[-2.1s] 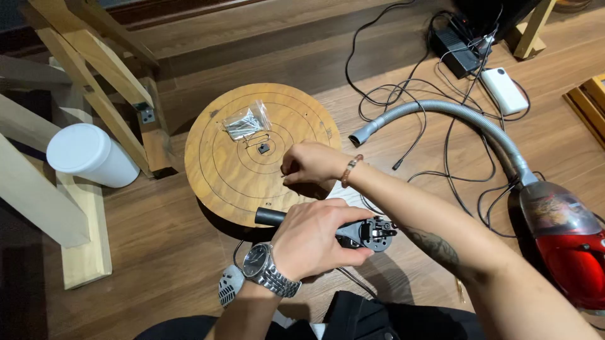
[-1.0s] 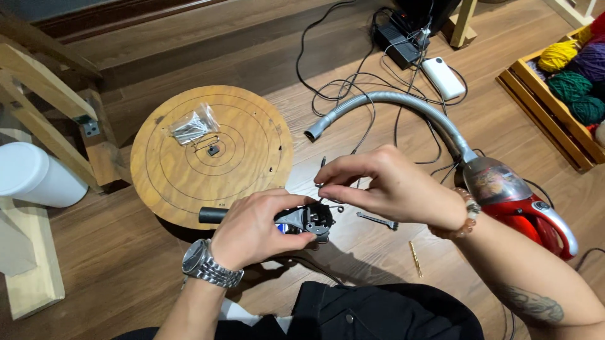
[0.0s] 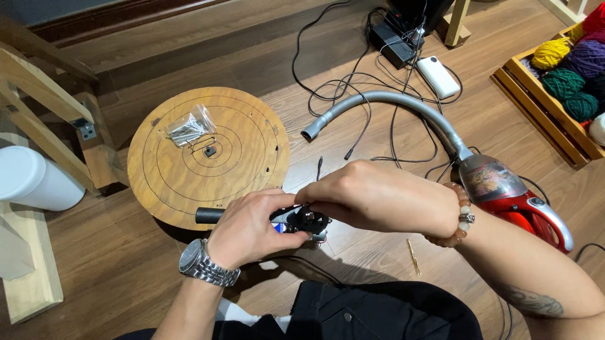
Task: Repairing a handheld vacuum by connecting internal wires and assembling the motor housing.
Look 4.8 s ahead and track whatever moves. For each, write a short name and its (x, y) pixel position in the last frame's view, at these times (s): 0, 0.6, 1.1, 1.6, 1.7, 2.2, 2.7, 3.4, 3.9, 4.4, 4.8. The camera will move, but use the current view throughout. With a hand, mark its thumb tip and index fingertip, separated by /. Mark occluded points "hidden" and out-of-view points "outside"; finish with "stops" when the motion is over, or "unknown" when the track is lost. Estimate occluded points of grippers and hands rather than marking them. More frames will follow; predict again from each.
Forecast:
right hand: (316, 206)/(309, 213) (318, 213)/(319, 219) (310, 203)/(306, 209) (317, 206)/(320, 214) (316, 213)/(321, 218) (302, 207)/(308, 204) (313, 205)/(316, 211) (318, 214)/(310, 221) (317, 203)/(320, 207) (315, 204)/(325, 211) (314, 207)/(320, 209)

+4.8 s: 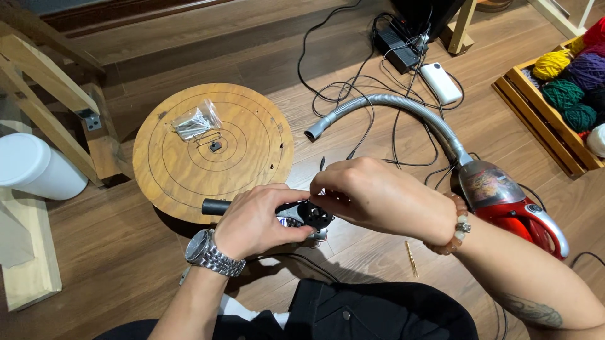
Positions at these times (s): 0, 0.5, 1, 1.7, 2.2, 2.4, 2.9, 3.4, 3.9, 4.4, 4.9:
small silver hex key: (320, 195) (325, 195) (330, 195) (330, 188) (332, 188) (331, 187) (323, 197) (347, 184) (338, 196) stops
left hand: (305, 231)/(311, 197) (307, 232)/(312, 200) (313, 233)/(310, 202) (322, 227)/(316, 208) (322, 227)/(313, 209) (321, 228)/(313, 211) (322, 227)/(317, 203) (320, 227)/(319, 193) stops
right hand: (321, 201)/(327, 202) (317, 198)/(319, 203) (333, 203)/(305, 204) (328, 208)/(314, 202) (325, 210)/(316, 201) (326, 209)/(316, 201) (323, 208)/(308, 199) (355, 194)/(339, 183) (350, 205)/(332, 196) (352, 205)/(329, 199) (337, 204)/(334, 204)

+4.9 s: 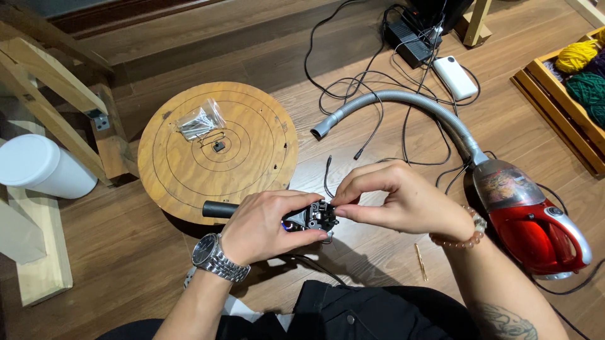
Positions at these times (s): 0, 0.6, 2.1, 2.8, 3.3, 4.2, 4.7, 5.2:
right hand: (336, 214)/(333, 214) (339, 203)/(329, 197) (339, 204)/(336, 202) (339, 216)/(332, 210) (330, 211)/(325, 206) (341, 206)/(332, 210) (342, 218)/(334, 210) (333, 202)/(325, 206)

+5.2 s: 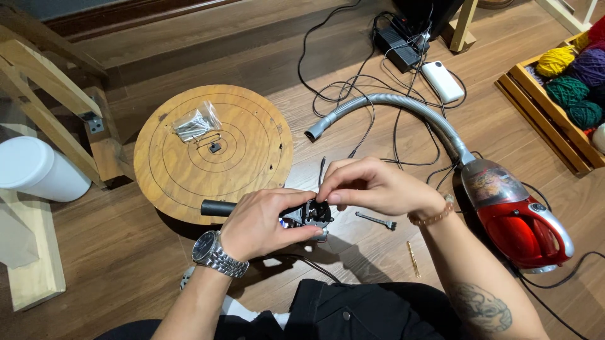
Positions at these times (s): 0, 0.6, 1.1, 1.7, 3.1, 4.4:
right hand: (328, 197)/(320, 201) (329, 203)/(332, 200) (335, 202)/(338, 197) (343, 194)/(324, 180) (326, 207)/(330, 201) (334, 198)/(321, 177)

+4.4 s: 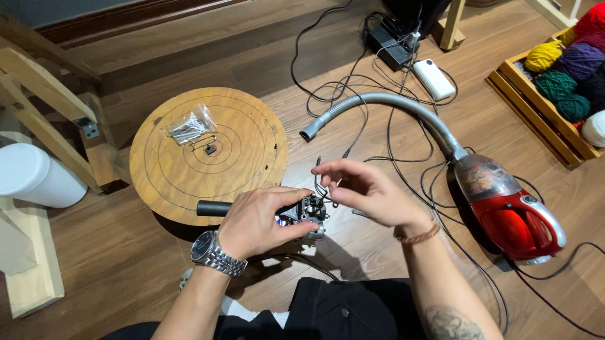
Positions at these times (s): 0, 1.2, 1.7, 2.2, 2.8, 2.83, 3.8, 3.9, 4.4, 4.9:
small black screw: (275, 145) (275, 145) (275, 145) (275, 145) (275, 145) (275, 145) (275, 145) (275, 145) (275, 145) (288, 144)
left hand: (311, 226)/(309, 194) (321, 224)/(312, 199) (321, 224)/(309, 206) (321, 223)/(313, 198) (322, 223)/(315, 200) (322, 223)/(315, 199) (320, 223)/(316, 193) (321, 224)/(315, 194) (317, 229)/(313, 188) (315, 231)/(311, 187)
right hand: (329, 193)/(316, 173) (335, 200)/(324, 190) (335, 197)/(321, 186) (333, 200)/(325, 184) (331, 203)/(321, 191) (332, 203)/(323, 191) (334, 199)/(325, 185) (335, 206)/(323, 187) (292, 142)/(286, 137) (289, 143)/(289, 136)

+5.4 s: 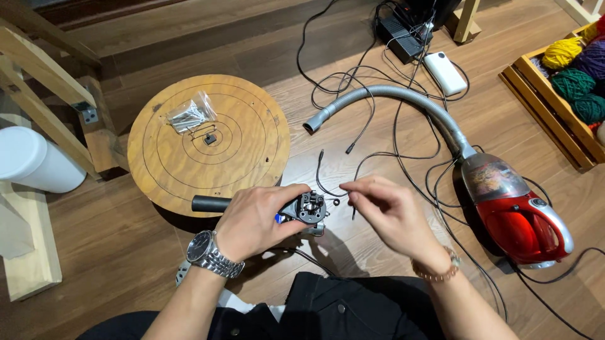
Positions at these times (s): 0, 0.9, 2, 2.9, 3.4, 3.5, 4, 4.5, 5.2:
black and silver motor assembly with handle: (296, 209) (299, 248) (295, 242) (286, 218) (288, 214) (288, 213) (289, 216) (284, 217) (282, 215)
small black screw: (344, 192) (332, 253) (323, 246) hidden hidden hidden hidden hidden hidden
small black screw: (268, 160) (268, 160) (268, 160) (266, 160) (320, 158) (331, 170) (325, 227) (299, 220) (294, 220)
left hand: (300, 228)/(305, 191) (328, 268)/(317, 225) (324, 260)/(308, 222) (312, 234)/(301, 195) (307, 232)/(297, 191) (308, 232)/(296, 189) (306, 236)/(301, 184) (301, 234)/(297, 188) (297, 232)/(295, 190)
right hand: (350, 197)/(341, 188) (335, 261)/(335, 250) (329, 253)/(326, 246) (269, 165)/(267, 157) (323, 163)/(317, 151) (334, 177)/(329, 166) (332, 234)/(324, 224) (304, 232)/(304, 216) (297, 228)/(300, 215)

